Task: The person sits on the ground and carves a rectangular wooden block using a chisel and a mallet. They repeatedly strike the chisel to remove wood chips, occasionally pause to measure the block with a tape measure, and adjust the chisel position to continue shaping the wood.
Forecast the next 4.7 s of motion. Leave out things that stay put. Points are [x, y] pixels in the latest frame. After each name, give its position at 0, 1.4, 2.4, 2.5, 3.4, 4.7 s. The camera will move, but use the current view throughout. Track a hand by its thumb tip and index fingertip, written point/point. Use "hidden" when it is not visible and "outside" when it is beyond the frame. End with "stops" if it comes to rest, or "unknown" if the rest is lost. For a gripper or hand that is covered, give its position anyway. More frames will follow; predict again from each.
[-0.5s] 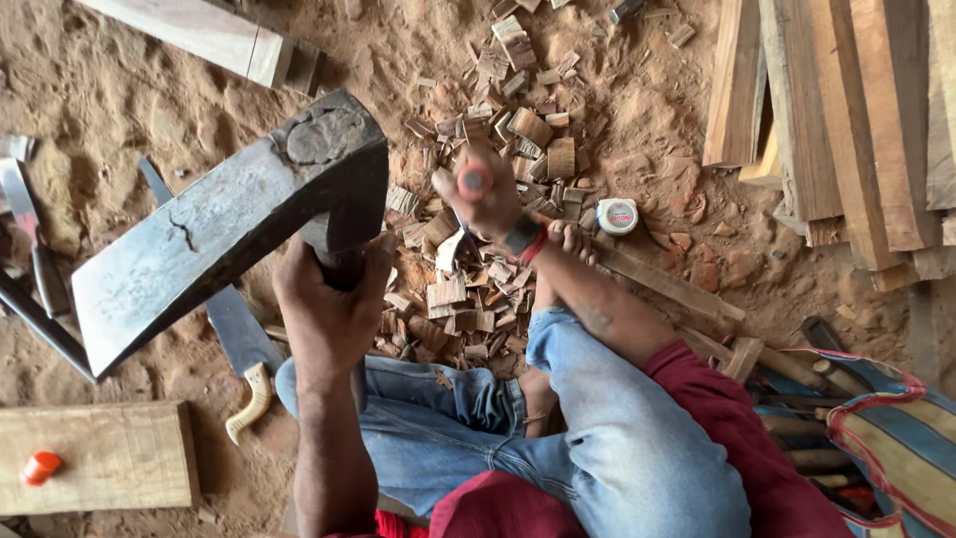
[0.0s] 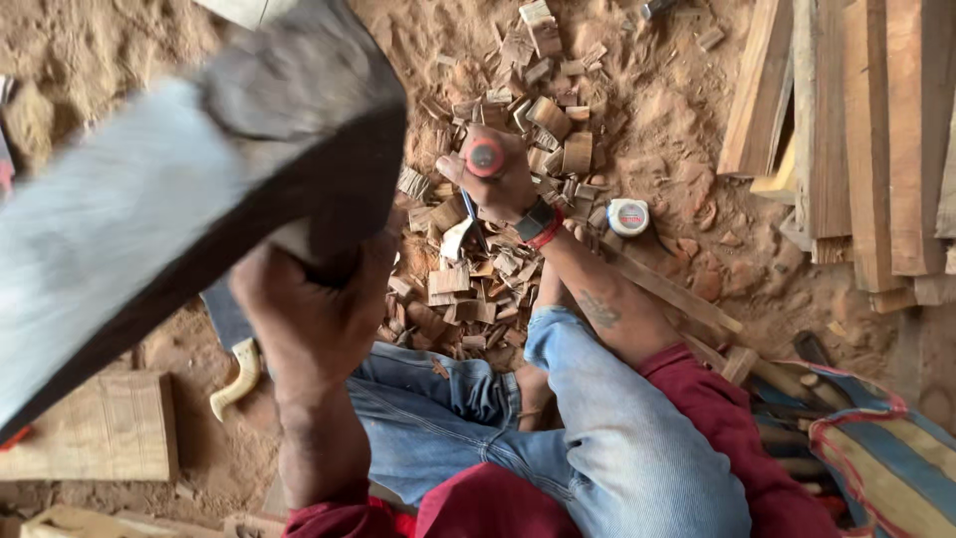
steel adze hammer: [209, 194] [349, 171] [290, 325] [290, 324] [287, 309] [291, 280]
orange-handled chisel: [482, 158] [503, 207] [595, 123] [588, 120] [574, 113] [570, 131]
left hand: [382, 224]/[352, 210] [435, 230]/[414, 211] [403, 258]/[385, 264] [403, 259]/[385, 265] [405, 249]/[389, 271] [410, 243]/[399, 252]
right hand: [450, 169]/[473, 179] [477, 204]/[490, 210] [555, 116]/[570, 121] [549, 113]/[561, 118] [535, 106]/[549, 114] [527, 125]/[544, 132]

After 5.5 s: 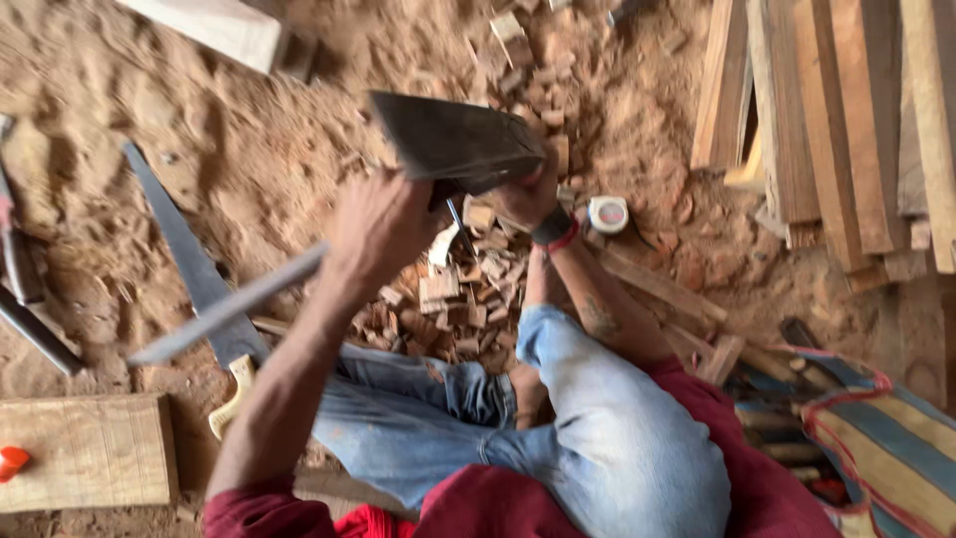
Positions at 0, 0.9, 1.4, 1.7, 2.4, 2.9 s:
steel adze hammer: [448, 149] [465, 161] [299, 269] [254, 299] [229, 330] [209, 334]
orange-handled chisel: hidden hidden [569, 150] [542, 140] [554, 185] [559, 189]
long wooden block: [627, 272] [627, 272] [627, 272] [627, 272] [536, 233] [536, 232]
left hand: [430, 189]/[418, 183] [435, 210]/[434, 182] [401, 232]/[403, 251] [358, 244]/[344, 249] [326, 255]/[309, 267] [308, 267]/[288, 278]
right hand: [487, 164]/[490, 132] [472, 182]/[475, 163] [606, 103]/[615, 107] [527, 164]/[541, 148] [509, 212]/[511, 201] [508, 214]/[514, 196]

